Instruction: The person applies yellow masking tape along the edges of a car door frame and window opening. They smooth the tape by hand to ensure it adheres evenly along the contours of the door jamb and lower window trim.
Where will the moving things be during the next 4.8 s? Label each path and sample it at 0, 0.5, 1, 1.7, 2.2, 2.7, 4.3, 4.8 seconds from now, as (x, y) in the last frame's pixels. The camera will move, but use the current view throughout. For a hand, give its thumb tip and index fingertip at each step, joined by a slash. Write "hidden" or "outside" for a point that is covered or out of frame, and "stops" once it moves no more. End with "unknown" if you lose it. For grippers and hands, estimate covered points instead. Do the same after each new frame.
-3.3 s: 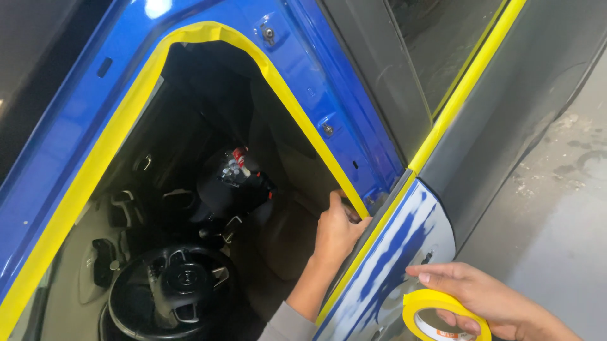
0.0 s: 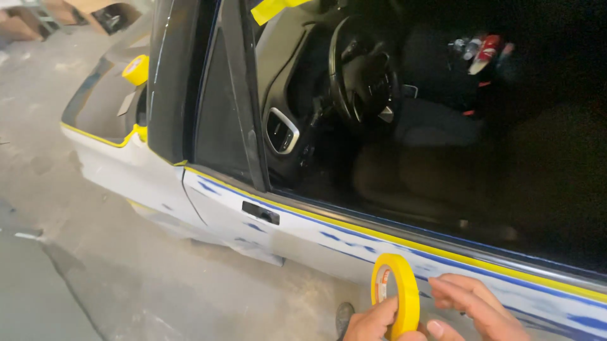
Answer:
narrow yellow masking tape roll: (395, 296) (418, 256) (437, 225) (482, 217) (485, 224) (490, 224) (380, 209) (314, 281)
right hand: (433, 325)/(429, 284) (402, 298)/(408, 301) (474, 263)/(479, 265) (504, 250)/(509, 247) unknown

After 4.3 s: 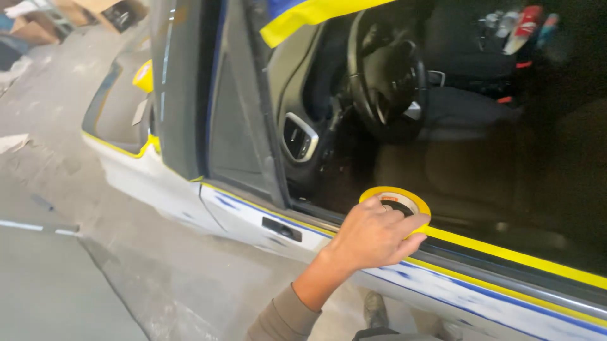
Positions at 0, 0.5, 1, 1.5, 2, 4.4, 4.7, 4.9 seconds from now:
narrow yellow masking tape roll: (395, 207) (320, 292) (398, 313) (555, 270) (551, 233) (537, 252) (535, 249) (558, 255)
left hand: (419, 233)/(424, 218) (339, 308)/(338, 284) (400, 307)/(406, 264) (543, 224)/(516, 173) (505, 191)/(504, 183) (342, 199)/(355, 188) (345, 193)/(348, 197) (341, 189)/(337, 191)

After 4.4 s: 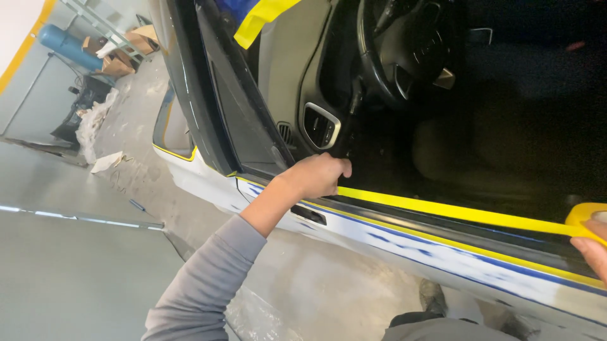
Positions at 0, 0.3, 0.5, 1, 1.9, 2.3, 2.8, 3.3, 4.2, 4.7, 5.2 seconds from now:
narrow yellow masking tape roll: (590, 224) (597, 220) (593, 225) (581, 235) (595, 230) (585, 238) (574, 238) (575, 236) outside outside outside
left hand: (330, 188)/(343, 175) (332, 182)/(336, 186) (331, 179)/(329, 181) (330, 174)/(337, 168) (330, 175)/(340, 166) (328, 181)/(334, 176) (325, 185)/(330, 178) (323, 184)/(328, 179) (329, 183)/(331, 182) stops
right hand: (577, 243)/(579, 227) (587, 239)/(588, 226) (568, 249)/(575, 219) (542, 257)/(553, 232) (563, 251)/(571, 221) (548, 256)/(555, 233) (535, 249)/(538, 234) (529, 243)/(533, 229) outside outside outside

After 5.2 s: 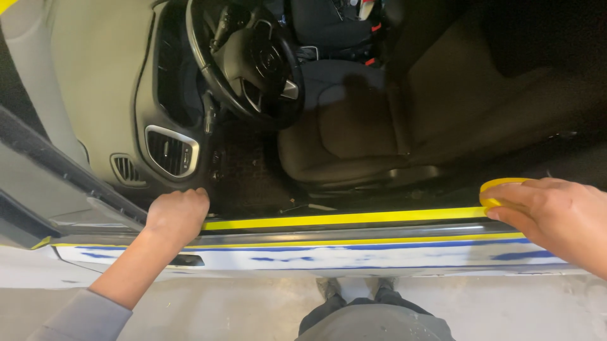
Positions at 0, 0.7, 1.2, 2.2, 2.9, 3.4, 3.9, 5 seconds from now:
narrow yellow masking tape roll: (508, 192) (518, 180) (552, 180) (563, 181) (511, 198) (576, 227) outside outside
left hand: (187, 209)/(188, 207) (188, 210)/(189, 209) (187, 208)/(188, 209) (318, 224)/(332, 193) (449, 216)/(446, 173) (448, 215)/(447, 177) (452, 221)/(451, 186) outside
right hand: (501, 212)/(497, 196) (487, 205)/(501, 208) (498, 200)/(503, 207) (487, 206)/(512, 195) (505, 215)/(507, 193) (554, 256)/(565, 225) outside outside

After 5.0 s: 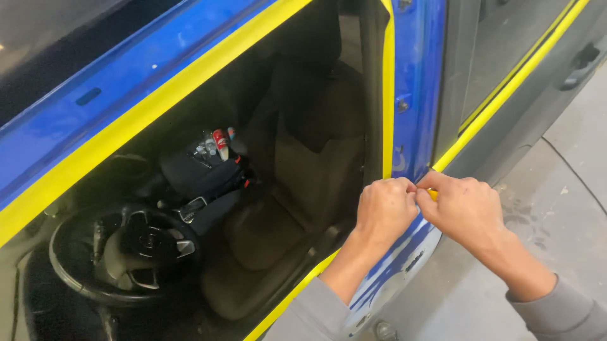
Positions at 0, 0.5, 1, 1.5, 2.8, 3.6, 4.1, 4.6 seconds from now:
narrow yellow masking tape roll: (432, 194) (481, 221) (452, 248) (432, 232) (426, 227) (426, 229) (426, 231) (422, 227)
left hand: (407, 193)/(408, 193) (404, 182)/(406, 183) (412, 187)/(416, 191) (375, 187)/(370, 155) (348, 245)/(328, 216) (358, 238)/(349, 213) (364, 230)/(357, 206) (369, 224)/(359, 206)
right hand: (425, 191)/(431, 191) (470, 193)/(481, 216) (431, 209)/(431, 193) (414, 198)/(413, 200) (409, 193)/(409, 196) (410, 196)/(409, 199) (408, 198)/(411, 198) (406, 198)/(407, 200)

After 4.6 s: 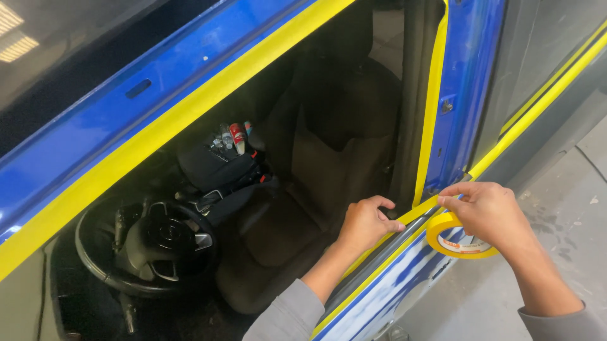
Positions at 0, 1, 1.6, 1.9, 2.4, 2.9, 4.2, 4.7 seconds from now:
narrow yellow masking tape roll: (461, 235) (464, 250) (463, 247) (459, 245) (460, 242) (448, 233) (445, 223) (447, 229)
left hand: (401, 226)/(391, 206) (418, 215)/(394, 189) (418, 209)/(408, 195) (413, 209)/(405, 195) (412, 211)/(407, 202) (407, 209)/(406, 204) (410, 201)/(409, 202) (412, 202)/(410, 205)
right hand: (445, 203)/(445, 205) (451, 217)/(454, 199) (450, 212)/(445, 195) (440, 209)/(434, 199) (439, 203)/(436, 201) (430, 204)/(421, 196) (433, 204)/(429, 199) (430, 202)/(420, 195)

